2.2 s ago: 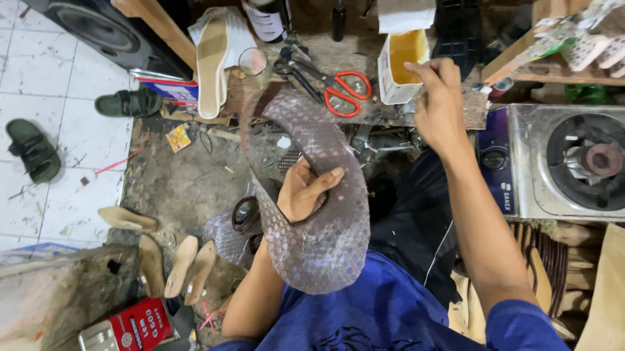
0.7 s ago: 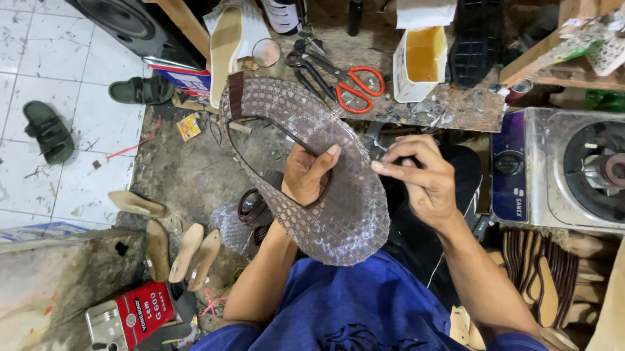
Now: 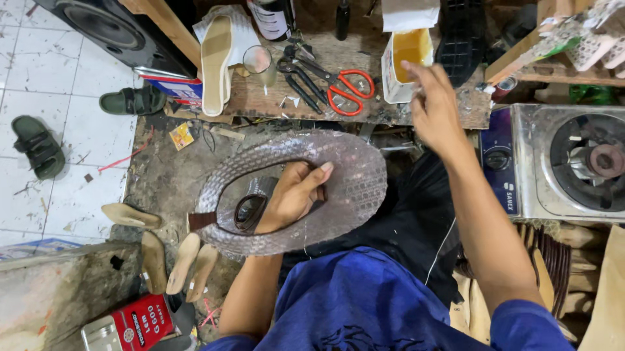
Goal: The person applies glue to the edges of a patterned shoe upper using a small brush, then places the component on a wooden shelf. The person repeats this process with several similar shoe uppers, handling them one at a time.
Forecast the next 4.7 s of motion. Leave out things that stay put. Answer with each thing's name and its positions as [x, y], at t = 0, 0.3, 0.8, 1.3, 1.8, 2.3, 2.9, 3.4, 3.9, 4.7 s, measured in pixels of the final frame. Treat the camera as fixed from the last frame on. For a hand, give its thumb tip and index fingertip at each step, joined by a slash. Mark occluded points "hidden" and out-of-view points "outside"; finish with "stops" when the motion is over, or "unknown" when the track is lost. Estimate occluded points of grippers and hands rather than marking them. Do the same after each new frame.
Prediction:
brown patterned mesh shoe upper: [337, 175] [338, 179] [356, 172] [342, 176] [334, 172] [310, 153] [307, 155] [314, 155] [312, 150] [292, 157]
left hand: [330, 165]/[336, 175] [325, 168]/[334, 175] [350, 174]/[340, 192] [331, 172]/[341, 179] [319, 164]/[325, 171] [317, 168]/[325, 168] [324, 173]/[331, 154] [333, 169]/[343, 161] [320, 171]/[327, 160] [330, 175]/[336, 174]
right hand: [417, 99]/[401, 61] [427, 93]/[405, 70] [430, 141]/[373, 147] [465, 146]/[394, 149] [431, 165]/[380, 145] [417, 105]/[405, 78] [415, 126]/[394, 113] [401, 162]/[382, 151] [392, 165]/[374, 147] [418, 93]/[409, 64]

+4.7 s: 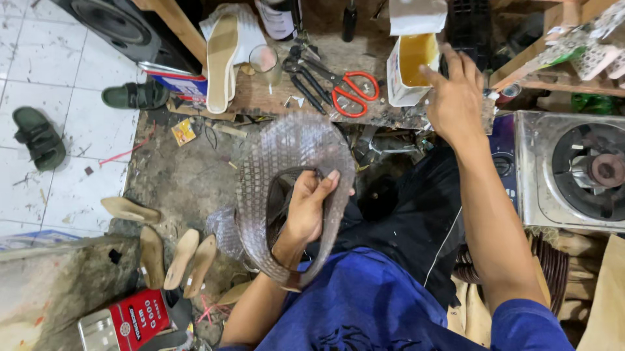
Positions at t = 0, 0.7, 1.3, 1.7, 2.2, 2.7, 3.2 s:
brown patterned mesh shoe upper: [298, 154] [308, 142] [305, 141] [307, 138] [320, 136] [322, 139] [308, 135]
left hand: [335, 173]/[342, 172] [349, 159]/[334, 172] [339, 149]/[339, 159] [343, 181]/[333, 153] [335, 173]/[319, 151] [326, 156]/[314, 143] [312, 148]/[297, 129]
right hand: [427, 94]/[418, 64] [391, 168]/[375, 159] [381, 179]/[360, 175] [436, 100]/[414, 67] [400, 159]/[379, 140] [380, 186]/[356, 186] [377, 200]/[349, 203]

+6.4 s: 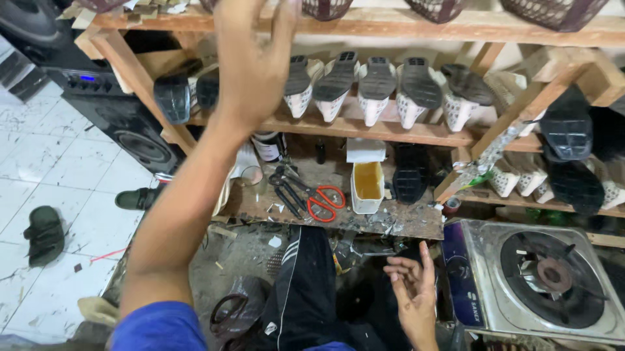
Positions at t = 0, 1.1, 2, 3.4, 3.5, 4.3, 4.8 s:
brown patterned mesh shoe upper: hidden [234, 275] [252, 252] [298, 304] [287, 317] [274, 271] [265, 232]
right hand: [394, 273]/[424, 242] [354, 250]/[381, 231] [305, 250]/[325, 212] [347, 267]/[381, 232] [337, 273]/[368, 232] [350, 217]/[339, 203] [311, 275]/[293, 257]

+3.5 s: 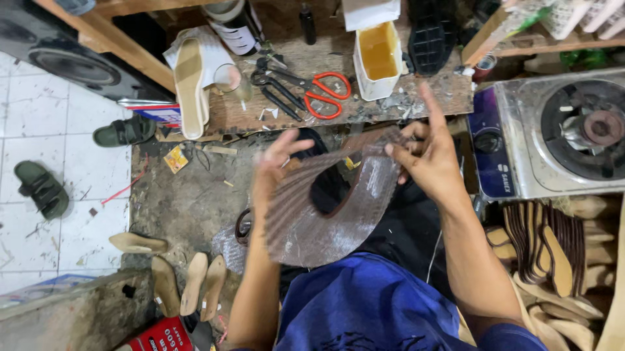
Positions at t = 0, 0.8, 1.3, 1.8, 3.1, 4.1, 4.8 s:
brown patterned mesh shoe upper: [337, 214] [305, 167] [283, 118] [275, 134] [324, 224] [276, 256] [314, 219]
left hand: [319, 184]/[314, 144] [299, 169]/[307, 158] [317, 168]/[328, 153] [304, 169]/[312, 156] [307, 174]/[299, 149] [257, 167]/[251, 150] [316, 184]/[299, 150]
right hand: [388, 153]/[427, 90] [392, 77]/[375, 60] [360, 161]/[332, 143] [364, 173]/[334, 171] [360, 184]/[327, 175] [388, 84]/[365, 55] [354, 165]/[330, 143]

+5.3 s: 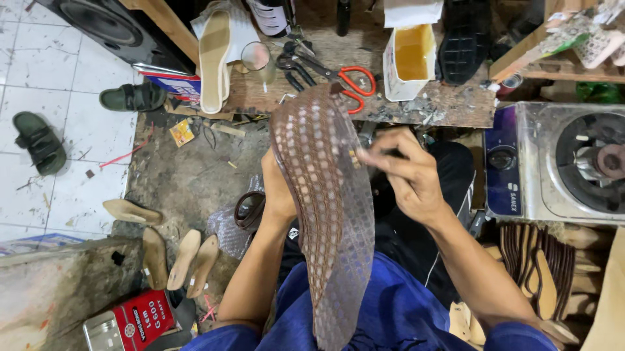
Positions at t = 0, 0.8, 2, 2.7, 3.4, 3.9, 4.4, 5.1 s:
brown patterned mesh shoe upper: [330, 200] [325, 188] [361, 208] [346, 202] [338, 181] [358, 185] [348, 184] [328, 176]
left hand: [331, 166]/[316, 138] [317, 154]/[301, 130] [353, 168]/[364, 158] [329, 156]/[339, 144] [327, 169]/[334, 164] [348, 170]/[358, 158] [335, 164]/[343, 156] [312, 151]/[317, 144]
right hand: [385, 167]/[363, 157] [383, 174]/[368, 168] [403, 172]/[387, 154] [400, 173]/[381, 167] [426, 80]/[406, 53] [436, 151]/[378, 143] [460, 172]/[389, 164] [442, 196]/[390, 169]

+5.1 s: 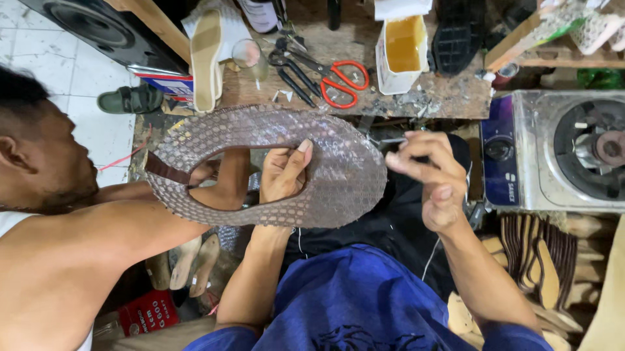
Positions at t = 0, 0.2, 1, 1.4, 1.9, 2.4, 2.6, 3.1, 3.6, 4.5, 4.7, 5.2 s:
brown patterned mesh shoe upper: [322, 171] [313, 164] [313, 155] [309, 155] [314, 156] [291, 145] [307, 155] [306, 147] [307, 147] [280, 153] [280, 146] [310, 136]
left hand: [305, 145]/[310, 139] [299, 150]/[300, 152] [330, 168]/[345, 154] [328, 169]/[342, 154] [319, 165]/[326, 158] [308, 159]/[306, 181] [320, 170]/[310, 182] [326, 162]/[313, 176] [323, 162]/[320, 162] [303, 172]/[311, 170] [313, 169]/[306, 155] [339, 157]/[337, 156]
right hand: [437, 186]/[384, 161] [439, 164]/[391, 145] [417, 125]/[396, 113] [410, 140]/[390, 135] [400, 153]/[380, 142] [408, 123]/[383, 114] [418, 74]/[400, 38] [403, 121]/[383, 107] [384, 159]/[368, 145] [414, 77]/[395, 43] [414, 76]/[397, 57] [386, 157]/[367, 136]

